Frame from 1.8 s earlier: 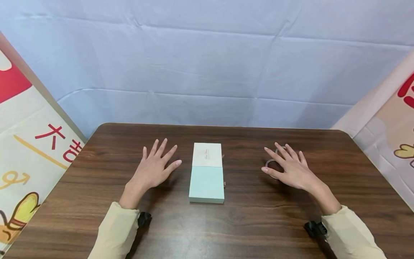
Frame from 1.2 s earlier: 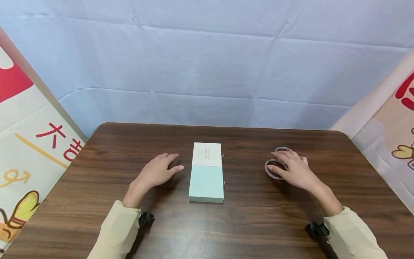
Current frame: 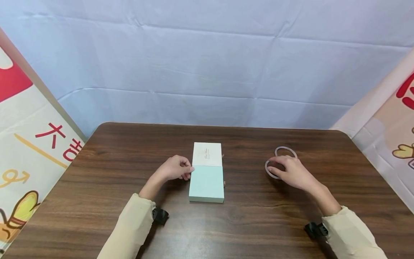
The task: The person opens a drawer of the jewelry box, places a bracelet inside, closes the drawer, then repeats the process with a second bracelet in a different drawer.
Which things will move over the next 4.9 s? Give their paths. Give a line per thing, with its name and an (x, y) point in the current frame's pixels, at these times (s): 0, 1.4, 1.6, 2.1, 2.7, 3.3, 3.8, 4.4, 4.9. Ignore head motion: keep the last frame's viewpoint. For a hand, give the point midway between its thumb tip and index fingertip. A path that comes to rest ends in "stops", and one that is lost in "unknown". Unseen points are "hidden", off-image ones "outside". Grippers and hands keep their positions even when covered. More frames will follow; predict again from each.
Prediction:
right hand: (272, 164) (245, 171) (239, 173) (231, 179) (230, 182) (231, 183) (236, 183) (245, 184) (252, 185)

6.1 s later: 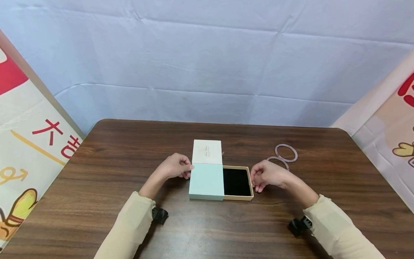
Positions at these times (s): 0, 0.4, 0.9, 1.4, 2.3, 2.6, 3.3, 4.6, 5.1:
pale lilac bangle bracelet: (278, 166) (278, 166) (278, 166) (278, 166) (278, 166) (278, 166) (275, 167) (269, 169) (266, 169)
right hand: (258, 183) (261, 184) (261, 183) (263, 176) (283, 156) (287, 156) (288, 159) (283, 160) (278, 162)

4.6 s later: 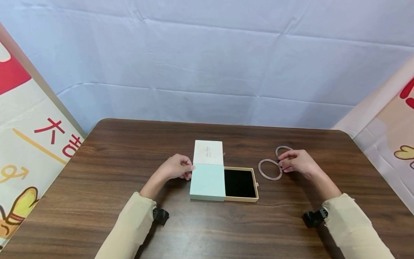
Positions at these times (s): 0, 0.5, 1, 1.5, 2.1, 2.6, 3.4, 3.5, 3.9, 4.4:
pale lilac bangle bracelet: (270, 170) (268, 170) (269, 172) (268, 171) (267, 170) (268, 168) (262, 166) (261, 166) (253, 171) (245, 177)
right hand: (284, 162) (280, 164) (279, 164) (278, 164) (279, 164) (281, 162) (275, 159) (274, 159) (266, 164) (260, 169)

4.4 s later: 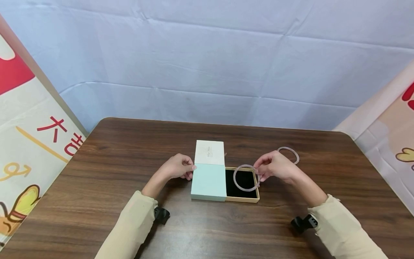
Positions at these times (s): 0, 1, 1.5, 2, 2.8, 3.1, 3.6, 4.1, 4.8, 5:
pale lilac bangle bracelet: (246, 178) (240, 182) (239, 183) (235, 185) stops
right hand: (261, 170) (255, 173) (256, 174) (259, 173) (263, 180) (263, 182) stops

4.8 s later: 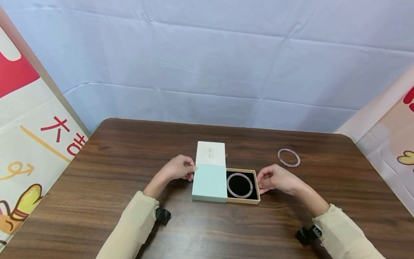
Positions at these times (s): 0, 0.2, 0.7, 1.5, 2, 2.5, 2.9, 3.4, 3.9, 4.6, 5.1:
tan jewelry box drawer with black lining: (243, 186) (242, 185) (242, 186) (239, 185) (237, 185) (236, 185) (235, 185) (234, 184) (233, 184) stops
right hand: (263, 186) (263, 186) (263, 186) (258, 186) (256, 186) (253, 186) (250, 185) (248, 185) (246, 185) (243, 184) (240, 184)

